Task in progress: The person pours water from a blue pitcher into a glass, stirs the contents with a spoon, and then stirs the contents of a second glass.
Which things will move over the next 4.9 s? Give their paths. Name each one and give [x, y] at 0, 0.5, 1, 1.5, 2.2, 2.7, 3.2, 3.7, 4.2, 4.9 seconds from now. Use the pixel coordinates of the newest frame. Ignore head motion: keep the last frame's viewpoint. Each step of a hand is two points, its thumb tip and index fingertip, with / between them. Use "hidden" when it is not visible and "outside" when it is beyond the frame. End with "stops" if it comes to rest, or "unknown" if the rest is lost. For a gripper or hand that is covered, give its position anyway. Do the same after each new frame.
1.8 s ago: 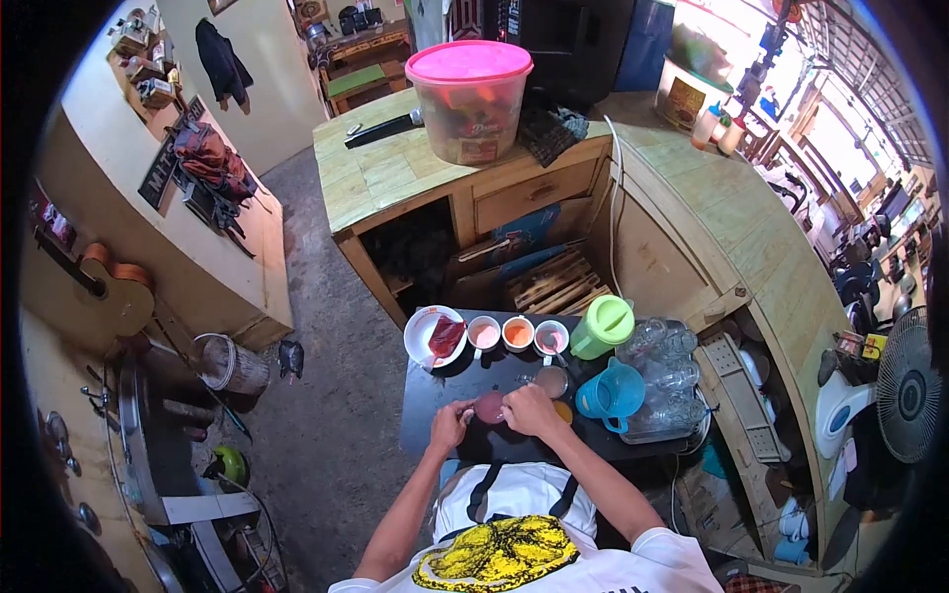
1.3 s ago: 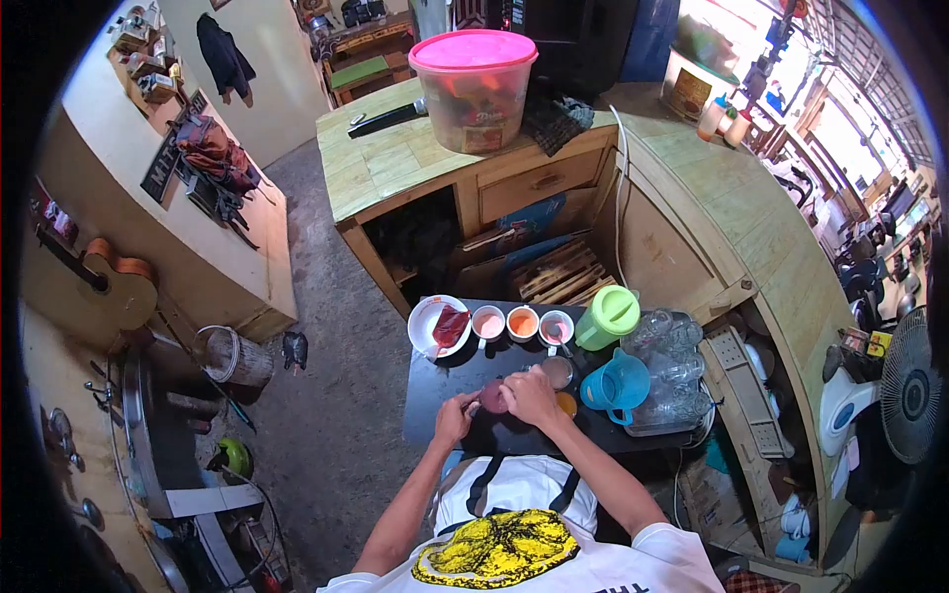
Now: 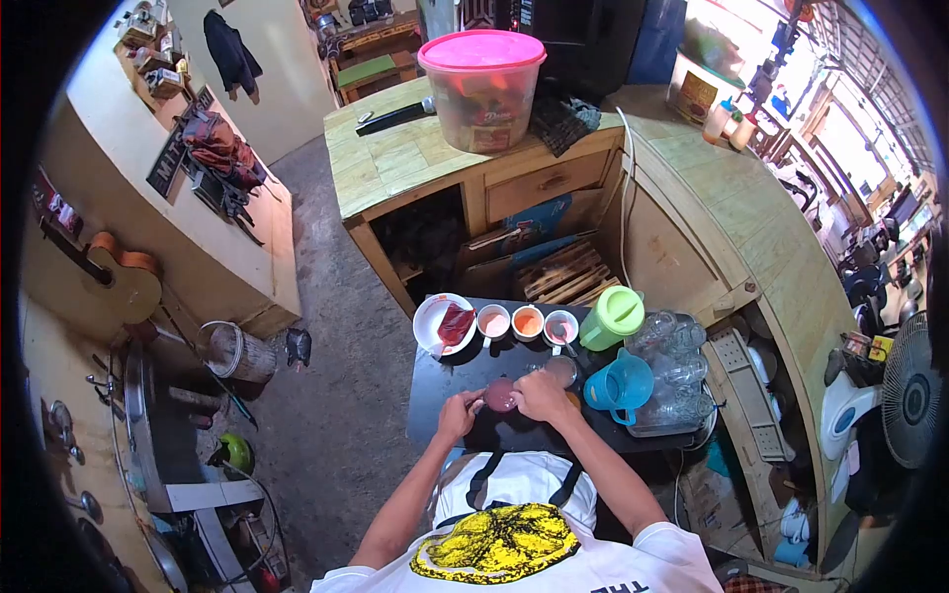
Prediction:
right hand: [515, 394]/[523, 396] [509, 391]/[516, 392] [513, 385]/[519, 385] [515, 387]/[522, 386] [510, 393]/[517, 394] [511, 385]/[519, 384] [513, 397]/[522, 397] [509, 387]/[517, 389] [521, 377]/[530, 378] [514, 388]/[522, 386]

